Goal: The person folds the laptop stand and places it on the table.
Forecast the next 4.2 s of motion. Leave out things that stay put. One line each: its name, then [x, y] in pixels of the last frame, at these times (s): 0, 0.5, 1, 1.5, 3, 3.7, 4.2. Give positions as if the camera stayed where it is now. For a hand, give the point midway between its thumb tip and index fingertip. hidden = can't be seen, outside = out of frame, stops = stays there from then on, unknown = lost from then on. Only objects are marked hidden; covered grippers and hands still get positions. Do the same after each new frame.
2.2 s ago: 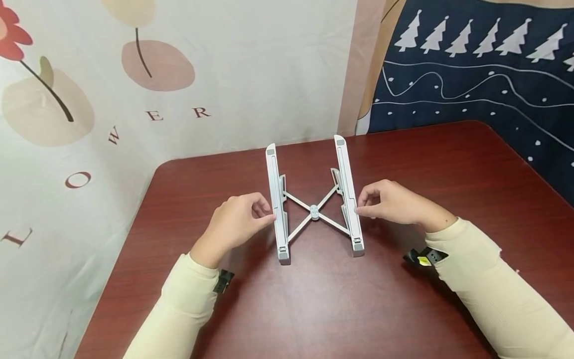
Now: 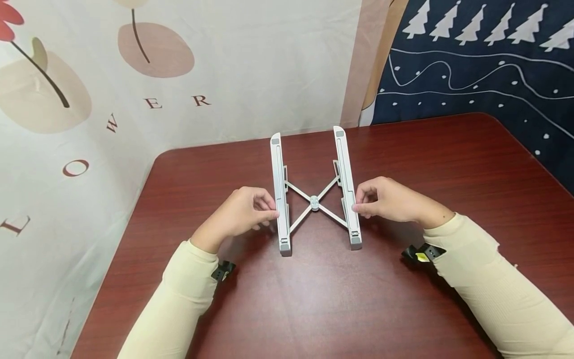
left hand: [268, 215] [269, 216] [269, 216] [270, 216] [279, 220] [282, 221] [285, 222]
right hand: [350, 212] [350, 212] [349, 212] [348, 213] [344, 217] [341, 218] [339, 219]

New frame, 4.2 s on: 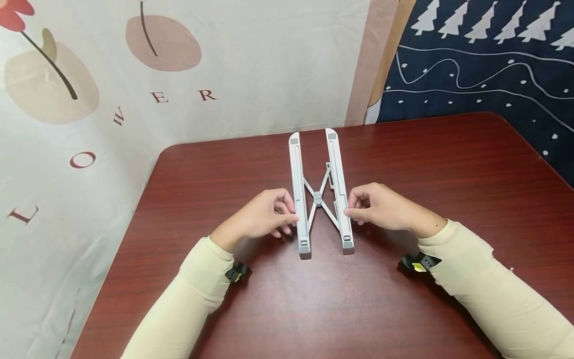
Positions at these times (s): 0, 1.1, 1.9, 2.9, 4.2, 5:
left hand: [288, 217] [292, 218] [294, 219] [298, 221] stops
right hand: [343, 216] [338, 219] [335, 220] [330, 223] unknown

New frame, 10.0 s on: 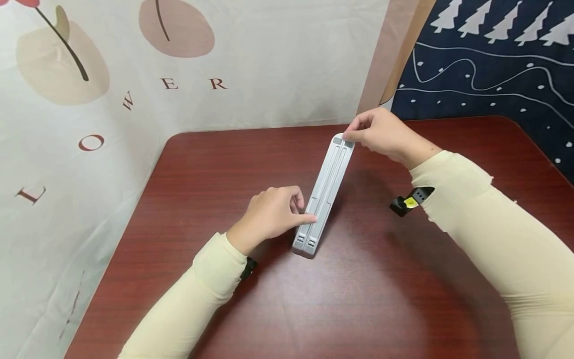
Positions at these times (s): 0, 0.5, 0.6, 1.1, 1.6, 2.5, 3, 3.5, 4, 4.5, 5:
left hand: [300, 216] [297, 207] [298, 206] [299, 205] stops
right hand: [337, 137] [343, 137] [344, 137] [350, 139] [356, 142] [368, 154] [370, 151] [364, 175] [362, 180] [362, 192] [364, 195]

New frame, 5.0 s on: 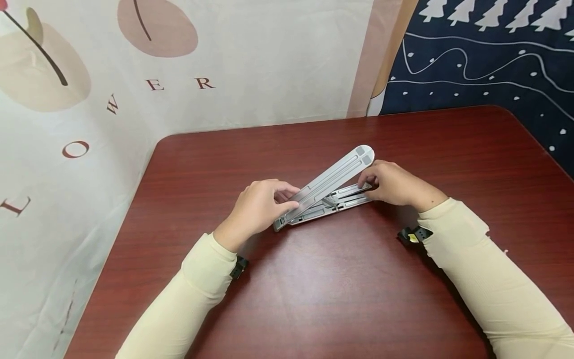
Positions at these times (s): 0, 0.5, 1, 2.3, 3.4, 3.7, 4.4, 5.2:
left hand: [292, 200] [292, 200] [295, 206] [292, 199] [292, 188] [292, 186] [284, 185] [275, 184]
right hand: [357, 192] [357, 192] [358, 193] [361, 200] [359, 217] [355, 222] [350, 226] [344, 221]

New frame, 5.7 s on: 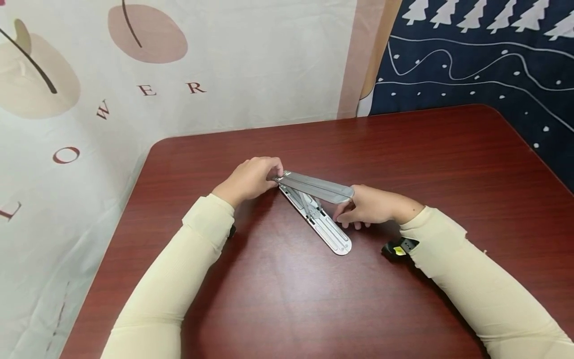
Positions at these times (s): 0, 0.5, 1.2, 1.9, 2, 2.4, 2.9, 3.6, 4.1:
left hand: [270, 181] [274, 177] [282, 173] [289, 171] [291, 171] [291, 172] [283, 172] [284, 184] [290, 191]
right hand: [330, 223] [330, 227] [328, 228] [328, 231] [328, 232] [328, 232] [327, 220] [321, 182] [319, 190]

